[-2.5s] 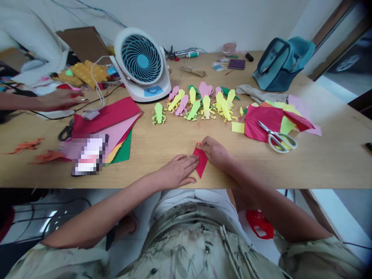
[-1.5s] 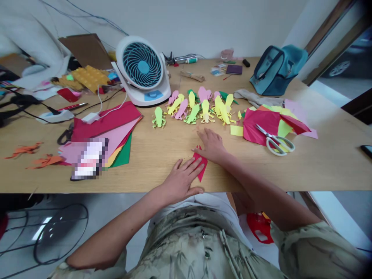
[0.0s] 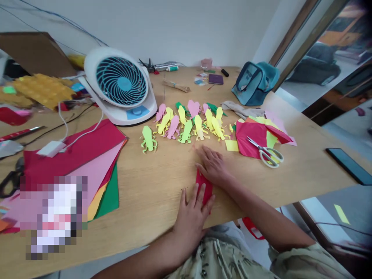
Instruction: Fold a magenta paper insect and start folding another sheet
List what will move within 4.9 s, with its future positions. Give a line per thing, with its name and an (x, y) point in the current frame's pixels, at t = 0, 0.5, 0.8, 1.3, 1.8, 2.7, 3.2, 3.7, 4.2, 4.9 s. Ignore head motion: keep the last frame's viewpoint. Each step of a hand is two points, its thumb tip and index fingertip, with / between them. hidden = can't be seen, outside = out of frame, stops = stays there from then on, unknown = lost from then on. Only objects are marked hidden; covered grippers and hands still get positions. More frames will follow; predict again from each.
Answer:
left hand: (212, 229)/(215, 194) (211, 232)/(216, 195) (208, 234)/(213, 196) (208, 230)/(212, 198) (215, 237)/(215, 202) (198, 196)/(200, 188) (200, 195)/(195, 187) (195, 201)/(197, 195) (197, 202)/(201, 194) (199, 201)/(201, 194)
right hand: (198, 163)/(198, 150) (198, 160)/(197, 149) (188, 167)/(186, 152) (190, 167)/(186, 152) (190, 165)/(187, 152) (212, 186)/(206, 185) (206, 186)/(203, 187) (211, 197)/(204, 195) (213, 197)/(211, 196) (215, 198)/(208, 198)

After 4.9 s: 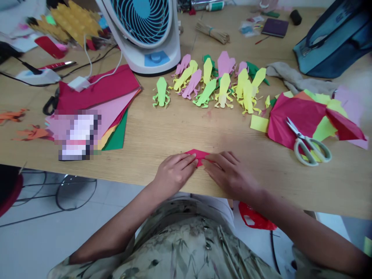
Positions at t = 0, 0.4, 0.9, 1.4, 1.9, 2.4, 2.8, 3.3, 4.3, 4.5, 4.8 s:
left hand: (194, 168)/(199, 163) (194, 169)/(194, 168) (193, 168)/(194, 169) (194, 169)/(197, 166) (195, 169)/(197, 166) (194, 165)/(194, 165) (197, 167)/(199, 165) (195, 163)/(198, 165) (193, 163)/(193, 165) stops
right hand: (210, 170)/(204, 168) (206, 166)/(203, 168) (207, 167)/(205, 172) (206, 165)/(206, 169) (205, 164)/(205, 167) (207, 163)/(207, 167) (205, 162)/(206, 165) (201, 163)/(203, 166) (210, 162)/(211, 165) (211, 162)/(211, 165) (214, 161)/(213, 164)

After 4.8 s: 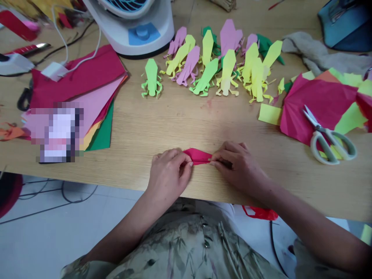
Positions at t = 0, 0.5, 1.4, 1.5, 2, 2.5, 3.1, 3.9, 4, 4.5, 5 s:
left hand: (190, 162)/(190, 165) (189, 163)/(190, 165) (189, 162)/(189, 165) (189, 162)/(189, 165) (190, 161)/(189, 162) (184, 183)/(196, 167) (185, 185)/(201, 168) (187, 182)/(201, 165) stops
right hand: (214, 161)/(213, 165) (219, 161)/(217, 164) (216, 161)/(216, 165) (216, 161)/(216, 165) (216, 161)/(216, 165) (217, 161)/(216, 165) (216, 160)/(216, 165) (221, 173)/(212, 171) (218, 180)/(208, 171) (213, 180)/(206, 166) (215, 182)/(207, 165)

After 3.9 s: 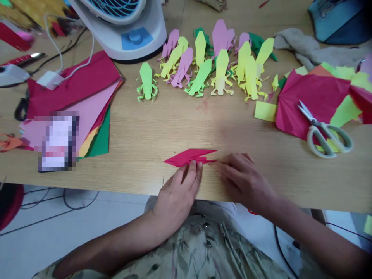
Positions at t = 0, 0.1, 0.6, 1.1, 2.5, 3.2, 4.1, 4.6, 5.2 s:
left hand: (187, 183)/(200, 165) (188, 183)/(200, 164) (187, 183)/(201, 165) (187, 184)/(200, 165) (190, 181)/(202, 164) (196, 180)/(202, 163) (184, 184)/(191, 167) (190, 183)/(194, 166) (191, 181)/(198, 163)
right hand: (220, 172)/(211, 171) (218, 179)/(206, 171) (212, 179)/(204, 166) (214, 181)/(206, 165) (214, 177)/(207, 164) (217, 177)/(208, 162) (206, 178)/(199, 165) (205, 179)/(200, 166) (209, 178)/(200, 164)

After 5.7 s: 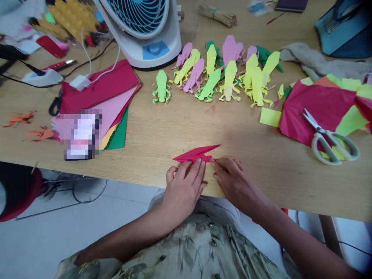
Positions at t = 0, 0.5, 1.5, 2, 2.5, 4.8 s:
folded magenta origami paper: (196, 153) (196, 154) (196, 155) (196, 154) (196, 155) (198, 161)
left hand: (204, 180)/(204, 163) (209, 184)/(204, 166) (194, 183)/(192, 166) (195, 185)/(193, 166) (196, 186)/(193, 165) (184, 173)/(196, 169)
right hand: (216, 176)/(210, 174) (213, 177)/(201, 163) (205, 175)/(196, 162) (209, 177)/(196, 166) (207, 175)/(196, 163) (233, 158)/(225, 147)

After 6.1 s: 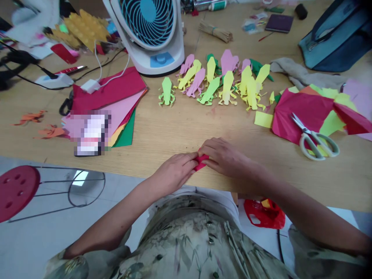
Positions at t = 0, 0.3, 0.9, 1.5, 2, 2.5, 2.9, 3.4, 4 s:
left hand: (198, 172)/(201, 166) (196, 173)/(201, 168) (196, 170)/(200, 167) (195, 170)/(199, 168) (192, 168)/(197, 165) (193, 172)/(196, 170) (190, 170)/(191, 168) (191, 167)/(191, 166) (195, 168)/(197, 166)
right hand: (201, 160)/(201, 159) (207, 168)/(207, 168) (207, 170)/(202, 169) (205, 171)/(202, 170) (207, 174)/(202, 174) (206, 174)/(203, 175) (206, 171)/(203, 173) (205, 166)/(203, 170) (204, 170)/(201, 171)

